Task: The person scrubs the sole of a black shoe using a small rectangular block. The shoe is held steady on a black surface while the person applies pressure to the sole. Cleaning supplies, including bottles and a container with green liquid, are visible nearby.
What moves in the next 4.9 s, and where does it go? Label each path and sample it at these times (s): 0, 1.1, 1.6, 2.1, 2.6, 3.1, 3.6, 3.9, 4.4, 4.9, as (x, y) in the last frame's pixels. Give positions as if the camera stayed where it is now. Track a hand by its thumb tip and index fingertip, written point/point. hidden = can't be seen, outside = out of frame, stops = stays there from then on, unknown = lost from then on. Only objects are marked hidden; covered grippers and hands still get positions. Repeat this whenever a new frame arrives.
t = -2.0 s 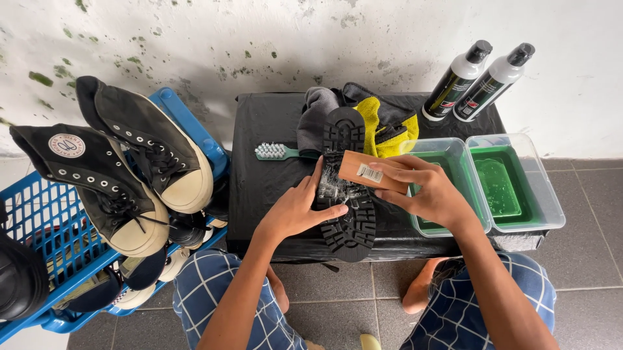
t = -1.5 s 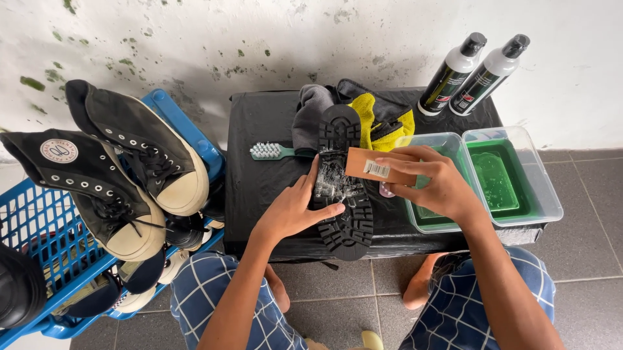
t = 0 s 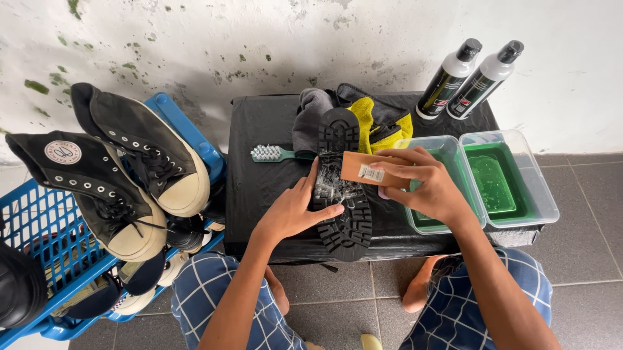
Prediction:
wooden block scrub brush: (377, 170) (361, 178) (357, 188) (364, 171) (360, 178) (356, 181) (358, 172) (353, 171) (347, 172) (346, 178)
right hand: (380, 189)/(373, 165) (365, 200)/(358, 173) (362, 213)/(352, 186) (368, 192)/(360, 167) (365, 202)/(357, 177) (363, 205)/(354, 177) (361, 192)/(355, 167) (357, 192)/(349, 166) (353, 186)/(345, 173) (357, 194)/(344, 178)

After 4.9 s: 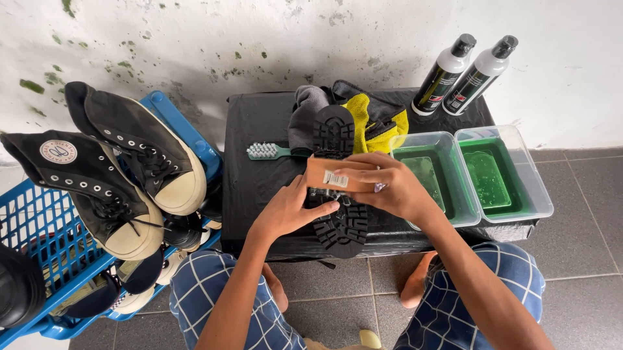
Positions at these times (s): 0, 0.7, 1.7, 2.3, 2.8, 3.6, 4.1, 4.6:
wooden block scrub brush: (342, 176) (350, 185) (360, 164) (372, 168) (373, 177) (344, 176) (343, 162) (338, 167)
right hand: (352, 192)/(340, 176) (357, 207)/(346, 182) (371, 180)/(366, 173) (380, 192)/(370, 164) (381, 200)/(370, 173) (351, 196)/(340, 175) (358, 168)/(340, 165) (350, 177)/(337, 172)

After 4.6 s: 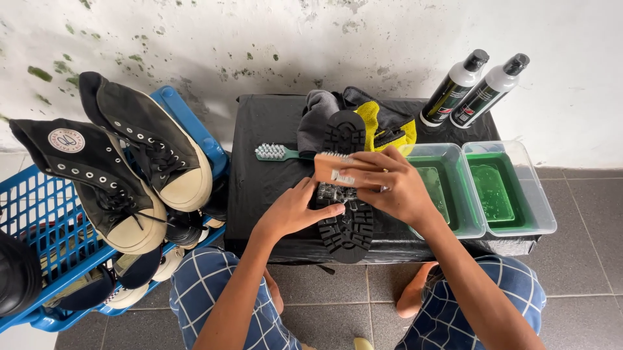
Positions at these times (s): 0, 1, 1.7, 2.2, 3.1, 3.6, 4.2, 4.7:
wooden block scrub brush: (349, 172) (353, 179) (357, 182) (351, 179) (360, 178) (365, 174) (369, 175) (378, 172)
right hand: (360, 182)/(348, 176) (359, 197)/(347, 175) (365, 203)/(353, 180) (356, 201)/(349, 177) (366, 201)/(358, 176) (370, 194)/(363, 171) (372, 198)/(366, 172) (382, 196)/(376, 167)

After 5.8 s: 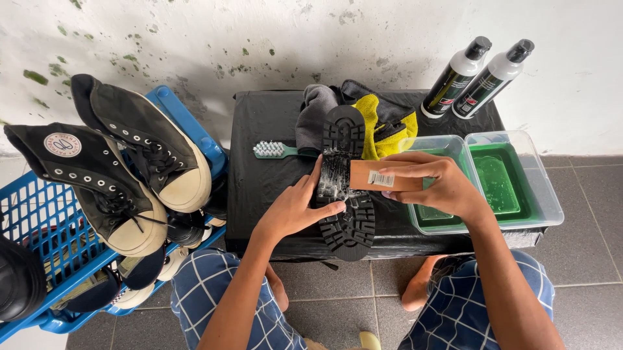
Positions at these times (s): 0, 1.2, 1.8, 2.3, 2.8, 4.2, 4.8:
wooden block scrub brush: (386, 176) (372, 176) (369, 182) (365, 188) (374, 182) (379, 170) (374, 177)
right hand: (394, 198)/(383, 172) (377, 197)/(367, 172) (376, 197)/(365, 180) (371, 207)/(360, 186) (380, 200)/(370, 180) (383, 191)/(376, 167) (377, 198)/(370, 174)

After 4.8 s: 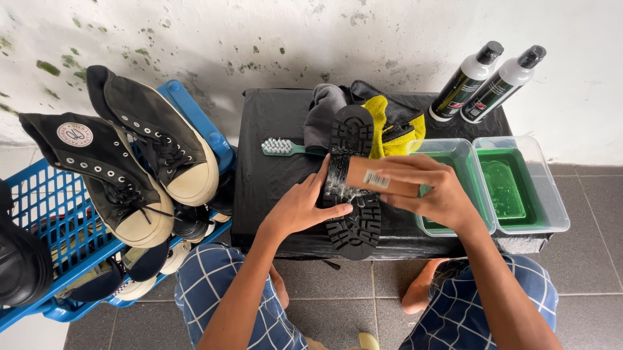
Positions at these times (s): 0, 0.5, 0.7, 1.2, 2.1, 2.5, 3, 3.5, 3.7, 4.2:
wooden block scrub brush: (383, 177) (381, 190) (377, 181) (386, 170) (384, 178) (387, 178) (386, 178) (396, 171) (399, 168) (399, 176)
right hand: (385, 198)/(379, 174) (385, 206)/(377, 188) (379, 193)/(371, 180) (388, 188)/(385, 167) (386, 195)/(381, 173) (390, 200)/(385, 176) (389, 200)/(383, 175) (397, 193)/(393, 168) (402, 189)/(398, 165) (404, 196)/(397, 172)

